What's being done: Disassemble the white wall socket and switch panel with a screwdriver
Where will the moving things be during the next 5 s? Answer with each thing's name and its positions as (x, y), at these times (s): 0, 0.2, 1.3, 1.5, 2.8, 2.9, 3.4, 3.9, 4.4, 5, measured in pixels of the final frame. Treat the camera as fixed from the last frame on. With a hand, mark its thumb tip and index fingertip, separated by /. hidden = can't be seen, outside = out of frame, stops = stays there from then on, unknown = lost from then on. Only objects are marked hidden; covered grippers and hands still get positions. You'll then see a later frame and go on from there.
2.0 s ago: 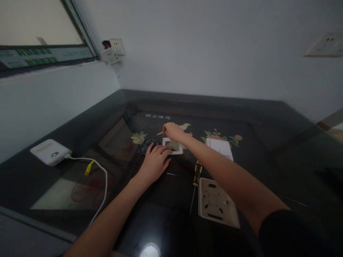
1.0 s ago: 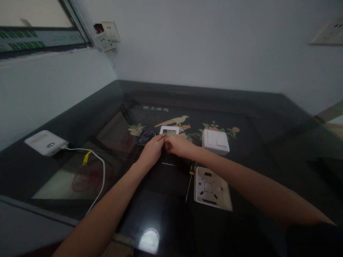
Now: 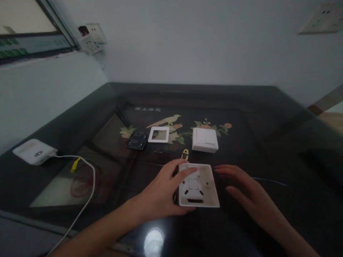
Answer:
white open mounting box: (197, 186) (142, 164) (135, 162) stops
yellow and black screwdriver: (184, 156) (184, 156) (184, 156) (184, 156) (189, 190) (194, 184) (243, 184) (249, 164) (260, 128) (246, 128)
white switch panel with box: (205, 139) (205, 139) (205, 139) (205, 139) (172, 167) (174, 169) (193, 184) (197, 186) (204, 185) (203, 186)
left hand: (188, 205)/(195, 168) (141, 177)/(138, 153) (197, 153)/(198, 125) (200, 151)/(203, 125) (170, 146)/(177, 147) (173, 147)/(180, 149) (201, 164)/(201, 167) (204, 167)/(203, 166) (204, 172)/(202, 163) (204, 173)/(203, 165)
right hand: (222, 185)/(214, 174) (228, 186)/(220, 178) (222, 186)/(215, 187) (220, 187)/(212, 188) (177, 161)/(178, 154) (180, 156)/(182, 150) (229, 162)/(220, 162) (252, 151)/(252, 148) (286, 74)/(253, 126) (250, 90)/(245, 126)

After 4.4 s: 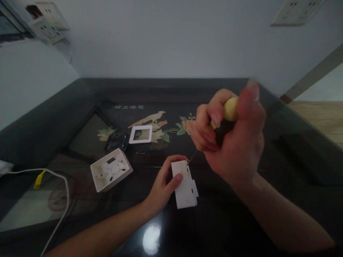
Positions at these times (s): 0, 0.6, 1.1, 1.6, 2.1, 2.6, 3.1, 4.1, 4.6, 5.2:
yellow and black screwdriver: hidden (212, 126) (129, 166) (170, 115) (228, 132) (219, 139) (227, 137) (131, 171) (182, 142) (238, 162)
right hand: (250, 59)/(221, 123) (220, 81)/(214, 122) (102, 183)/(131, 179) (138, 128)/(148, 118) (235, 114)/(235, 117) (224, 125)/(226, 127) (188, 135)/(189, 135) (129, 179)/(121, 171) (165, 143)/(169, 139) (213, 151)/(224, 151)

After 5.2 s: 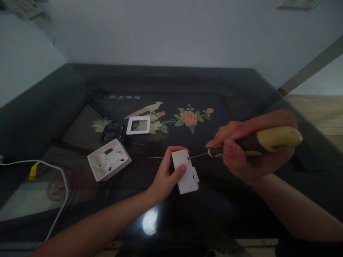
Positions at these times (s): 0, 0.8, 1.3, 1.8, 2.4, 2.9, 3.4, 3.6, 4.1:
yellow and black screwdriver: (244, 146) (132, 148) (126, 165) (144, 153) (254, 144) (253, 168) (258, 167) (255, 164) (249, 165)
white switch panel with box: (185, 172) (187, 175) (188, 175) (188, 174) (188, 172) stops
left hand: (188, 163)/(184, 153) (186, 162)/(182, 157) (185, 162)/(182, 161) (187, 161)/(184, 156) (192, 171)/(187, 150) (191, 158)/(190, 160) (170, 155)/(182, 154) (182, 167)/(178, 155) (191, 185)/(173, 148)
right hand: (215, 138)/(226, 138) (133, 155)/(120, 140) (132, 168)/(119, 156) (149, 155)/(145, 148) (251, 136)/(256, 128) (255, 161)/(255, 156) (269, 160)/(261, 159) (263, 161)/(259, 157) (247, 166)/(254, 160)

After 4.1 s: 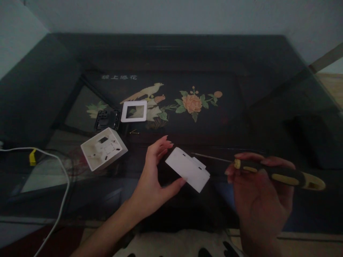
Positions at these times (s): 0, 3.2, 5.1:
yellow and black screwdriver: (260, 170) (183, 103) (113, 151)
white switch panel with box: (188, 169) (175, 166) hidden
left hand: (187, 182)/(168, 142) (181, 194)/(179, 145) unknown

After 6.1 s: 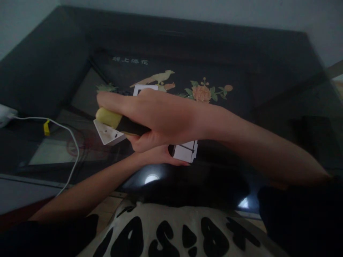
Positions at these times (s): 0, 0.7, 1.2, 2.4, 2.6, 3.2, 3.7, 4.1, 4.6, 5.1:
yellow and black screwdriver: (126, 125) (147, 113) hidden (217, 111) (217, 111) (217, 111) (217, 111) (217, 111) (223, 117) (255, 125)
white switch panel with box: (185, 151) (184, 149) (180, 143) (176, 134) (174, 133) (176, 137) (183, 140) (185, 140) (188, 144) (184, 145)
white square cover frame: hidden (198, 148) (202, 147) (202, 147) (204, 157) (205, 90) (153, 95) stops
left hand: (190, 169)/(190, 144) (187, 167)/(191, 136) (183, 163)/(190, 125) (180, 150)/(173, 111) (178, 149)/(171, 112) (177, 154)/(179, 123) (178, 160)/(190, 133) (181, 162)/(191, 133) (185, 160)/(191, 137) (184, 156)/(189, 133)
right hand: (128, 137)/(109, 125) (140, 121)/(139, 113) unknown

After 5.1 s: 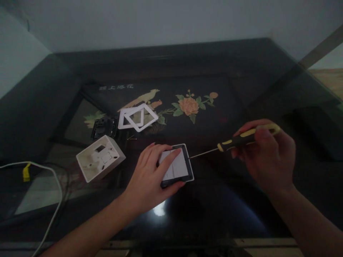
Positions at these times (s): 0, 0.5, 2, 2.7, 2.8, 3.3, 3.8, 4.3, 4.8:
yellow and black screwdriver: (238, 142) hidden (204, 153) (208, 153) (208, 153) (209, 152) (206, 153) (204, 157) (206, 152)
white switch panel with box: (177, 166) (177, 165) (167, 158) stops
left hand: (180, 178)/(180, 151) (182, 174)/(184, 151) (172, 165)/(176, 149) (172, 164)/(175, 149) stops

